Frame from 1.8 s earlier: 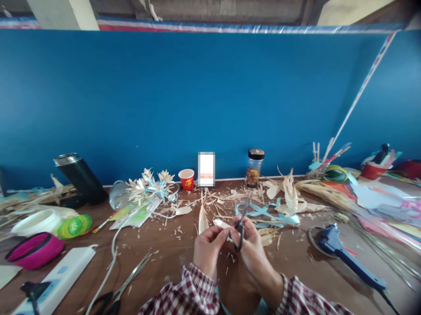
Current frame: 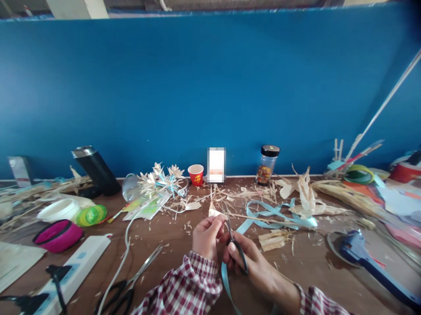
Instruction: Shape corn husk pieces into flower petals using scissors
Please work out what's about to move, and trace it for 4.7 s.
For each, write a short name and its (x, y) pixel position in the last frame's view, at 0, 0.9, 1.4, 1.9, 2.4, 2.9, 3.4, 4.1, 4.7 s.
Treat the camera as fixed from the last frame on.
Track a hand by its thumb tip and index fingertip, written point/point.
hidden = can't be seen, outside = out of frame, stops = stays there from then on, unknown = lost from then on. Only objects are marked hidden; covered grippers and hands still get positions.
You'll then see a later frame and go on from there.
right hand: (229, 246)/(225, 250) (231, 246)/(226, 250) (233, 246)/(227, 251) (235, 244)/(226, 249) (234, 245)/(227, 251) (234, 244)/(231, 252) (236, 247)/(235, 256) (235, 248)/(236, 256) (234, 250)/(237, 259)

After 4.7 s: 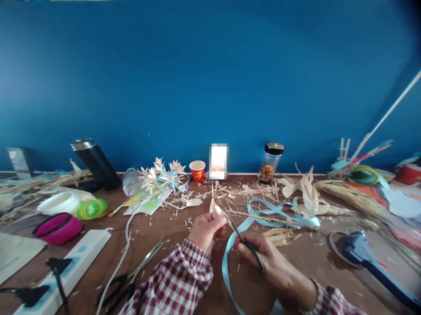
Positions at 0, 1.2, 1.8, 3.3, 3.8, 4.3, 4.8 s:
small black-handled scissors: (241, 240) (257, 225) (256, 227) (238, 241) stops
small pale corn husk petal: (220, 212) (234, 222) (235, 227) (224, 218) stops
left hand: (229, 216)/(224, 223) (242, 225)/(239, 229) (245, 230)/(242, 230) (232, 216)/(231, 218) stops
right hand: (237, 248)/(239, 257) (245, 236)/(248, 220) (243, 234)/(249, 223) (236, 247)/(227, 246) (240, 243)/(231, 246) (239, 248)/(232, 249) (238, 247)/(231, 246)

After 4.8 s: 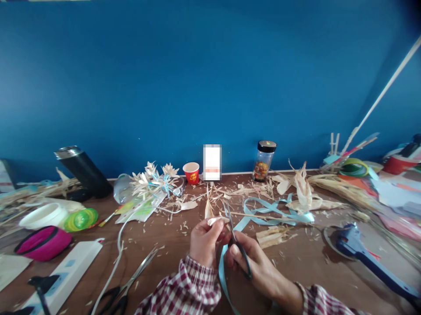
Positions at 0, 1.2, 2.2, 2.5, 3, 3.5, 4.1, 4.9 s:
right hand: (232, 250)/(225, 249) (230, 252)/(237, 250) (227, 251)/(224, 247) (227, 251)/(224, 248) (227, 250)/(225, 249) (239, 250)/(233, 255) stops

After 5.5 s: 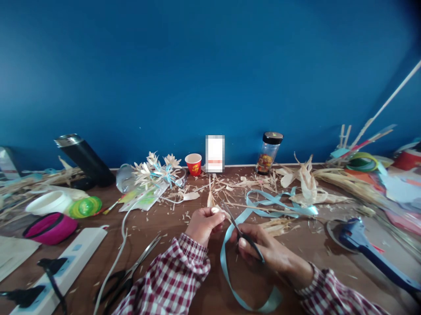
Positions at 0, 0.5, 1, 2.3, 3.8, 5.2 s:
small black-handled scissors: (240, 234) (240, 233) (239, 233) (240, 235) (249, 223) (243, 223)
small pale corn husk petal: (218, 211) (218, 210) (216, 211) (215, 212) (215, 208) (233, 225)
left hand: (229, 215)/(227, 216) (228, 214)/(224, 215) (229, 213)/(224, 215) (226, 216)/(221, 218) (226, 208)/(224, 211) (242, 227)/(248, 229)
right hand: (241, 241)/(235, 246) (239, 240)/(237, 248) (237, 240)/(239, 248) (234, 244)/(240, 249) (240, 229)/(241, 225) (257, 238)/(243, 223)

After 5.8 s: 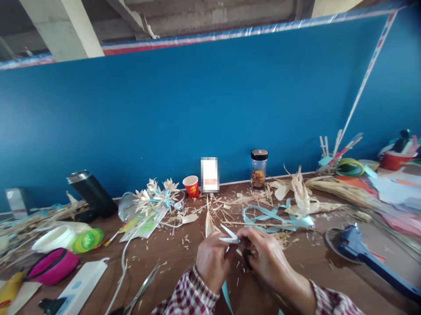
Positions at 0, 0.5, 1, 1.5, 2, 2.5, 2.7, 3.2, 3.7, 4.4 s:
small pale corn husk petal: (228, 247) (228, 246) (222, 235) (224, 238) (225, 239) stops
left hand: (235, 243)/(238, 246) (232, 243)/(237, 246) (223, 227)/(224, 236) (224, 230)/(224, 238) (226, 231)/(226, 237) (227, 232)/(226, 237) (228, 231)/(226, 236) (227, 231)/(225, 236) (229, 233)/(227, 238) (230, 233)/(227, 239)
right hand: (256, 256)/(238, 240) (244, 247)/(238, 234) (236, 254)/(238, 249) (238, 258)/(242, 258) (237, 255)/(240, 256) (236, 255)/(237, 255) (236, 255)/(238, 256) stops

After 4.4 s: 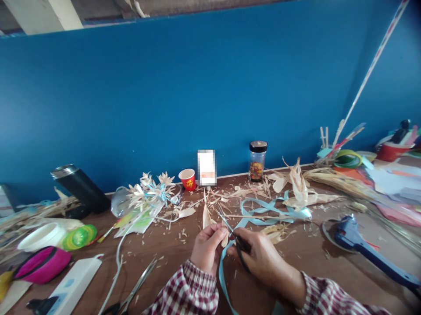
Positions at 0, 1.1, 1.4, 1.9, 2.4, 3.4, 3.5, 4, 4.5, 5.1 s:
small black-handled scissors: (235, 235) (236, 237) (235, 236) (235, 236) (241, 230) (236, 235) (236, 235) (243, 228) (235, 236) (231, 242)
small pale corn husk petal: (224, 236) (225, 236) (225, 236) (224, 235) (222, 232) (223, 237) (223, 237) (222, 232) (212, 226) (217, 230)
left hand: (228, 228)/(225, 233) (227, 227)/(225, 232) (228, 228)/(225, 231) (228, 228)/(225, 231) (225, 226)/(221, 231) (229, 229)/(227, 231) (228, 229)/(227, 232) (225, 226)/(223, 227) (216, 219)/(213, 219) (222, 224)/(220, 226)
right hand: (234, 249)/(239, 249) (233, 249)/(240, 249) (232, 250)/(240, 251) (232, 249)/(239, 251) (236, 240)/(240, 238) (234, 248)/(236, 245) (234, 248)/(237, 246) (238, 235)/(240, 230) (228, 239)/(229, 231) (228, 255)/(225, 250)

